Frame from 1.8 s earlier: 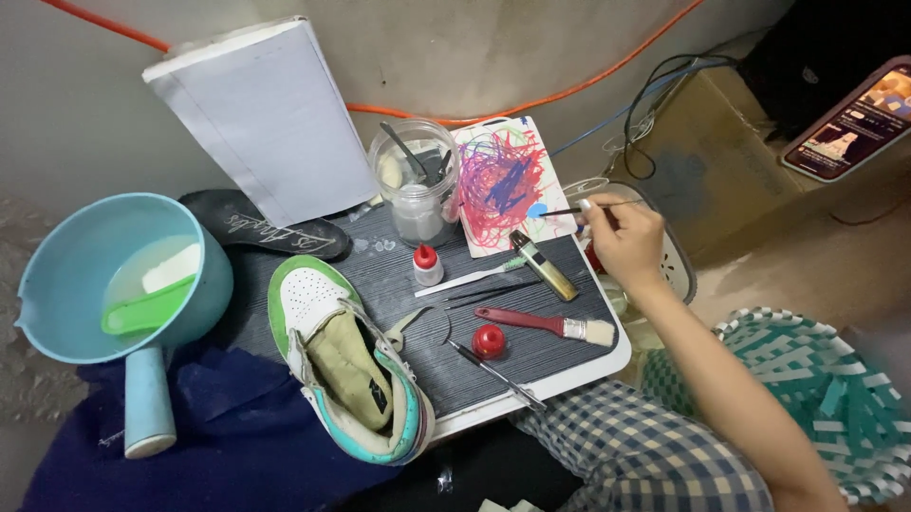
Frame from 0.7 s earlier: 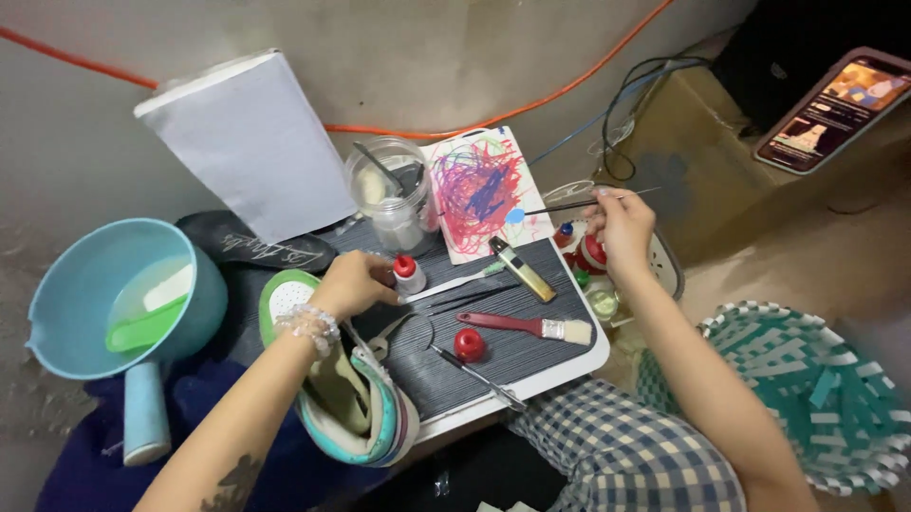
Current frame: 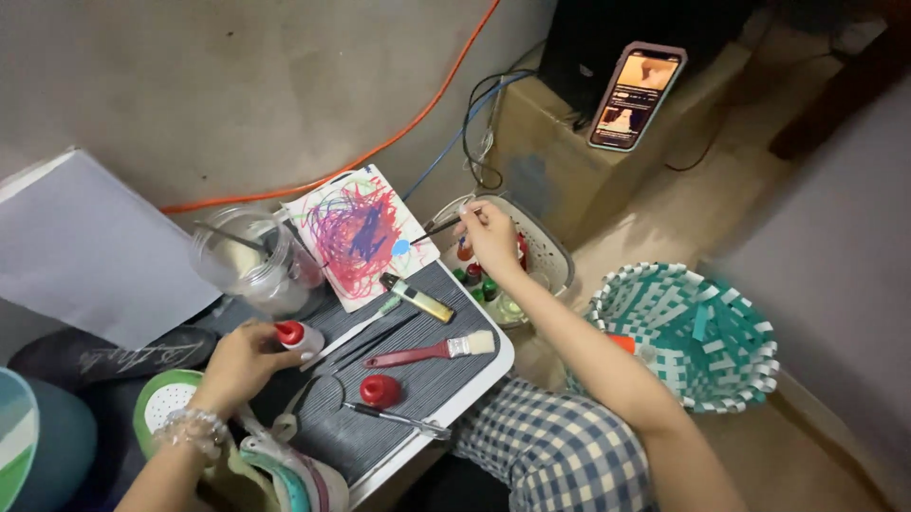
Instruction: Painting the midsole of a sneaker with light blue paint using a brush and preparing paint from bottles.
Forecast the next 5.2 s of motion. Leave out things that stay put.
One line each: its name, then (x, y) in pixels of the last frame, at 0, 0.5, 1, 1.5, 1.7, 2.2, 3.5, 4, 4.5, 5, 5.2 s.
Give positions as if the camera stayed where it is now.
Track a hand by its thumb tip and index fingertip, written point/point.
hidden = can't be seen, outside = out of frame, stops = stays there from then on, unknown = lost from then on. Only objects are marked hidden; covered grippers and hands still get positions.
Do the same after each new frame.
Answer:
thin black paintbrush: (447, 223) (406, 152) hidden hidden hidden hidden hidden hidden hidden hidden hidden
small white paint bottle: (302, 343) (309, 337) (307, 309) (319, 292) (328, 290) (348, 284) (375, 278) (371, 265) stops
red nozzle bottle cap: (288, 333) (304, 318) (320, 281) (335, 258) (342, 252) (360, 248) (382, 253) (380, 242) (382, 252) (382, 248) (376, 245)
left hand: (305, 360)/(293, 346) (311, 355)/(304, 327) (324, 322)/(295, 297) (338, 305)/(296, 264) (350, 308)/(303, 263) (360, 310)/(318, 252) (378, 300)/(344, 234) (379, 286)/(342, 230) (379, 291)/(353, 237) stops
right hand: (463, 209)/(461, 214) (393, 156)/(387, 169) (335, 292)/(323, 257) (333, 277)/(324, 252) (339, 271)/(329, 249) (354, 265)/(344, 243) (391, 261)/(372, 241) (378, 256)/(394, 235) (396, 242)/(360, 250) (374, 236)/(378, 232) (375, 233)/(375, 234)

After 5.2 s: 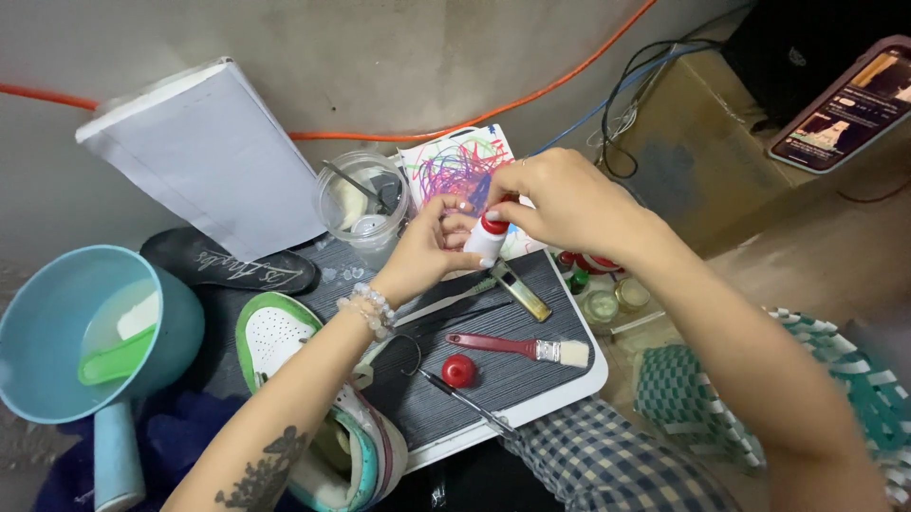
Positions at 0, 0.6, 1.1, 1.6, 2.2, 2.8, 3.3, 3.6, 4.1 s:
small white paint bottle: (484, 243) (484, 237) (478, 219) (476, 198) (478, 194) (479, 197) (482, 198) (481, 199) (480, 190)
red nozzle bottle cap: (495, 222) (499, 216) (533, 178) (538, 167) stops
left hand: (484, 266)/(468, 206) (483, 261)/(466, 204) (479, 239)/(464, 193) (471, 215)/(463, 164) (468, 209)/(465, 158) (469, 206)/(467, 162) (473, 206)/(470, 163) (476, 214)/(467, 165) (482, 213)/(464, 166)
right hand: (504, 213)/(504, 214) (507, 203)/(511, 203) (556, 178)/(550, 169) (561, 173)/(559, 166) (563, 172)/(564, 168) (563, 172)/(563, 166) (563, 173)/(564, 168) (563, 171)/(563, 165) (560, 172)/(555, 157)

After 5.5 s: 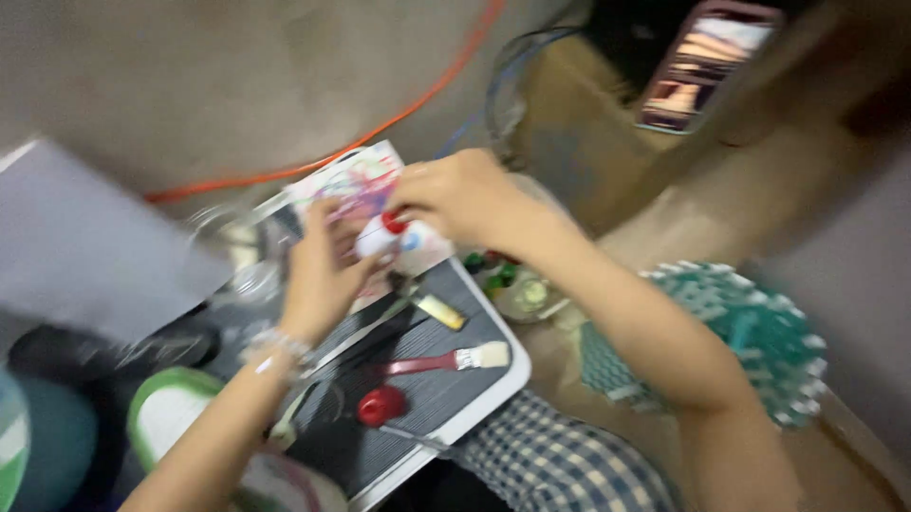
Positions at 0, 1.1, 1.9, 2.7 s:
thin black paintbrush: hidden (520, 279) (486, 282) hidden
small white paint bottle: (376, 240) (396, 416) (354, 432) (278, 417)
red nozzle bottle cap: (394, 222) (421, 397) (372, 392) hidden
left hand: (381, 258)/(344, 203) (380, 449)/(385, 351) (355, 470)/(302, 380) (300, 422)/(197, 424)
right hand: (402, 213)/(397, 213) (421, 439)/(436, 392) (375, 416)/(398, 377) (300, 373)/(369, 364)

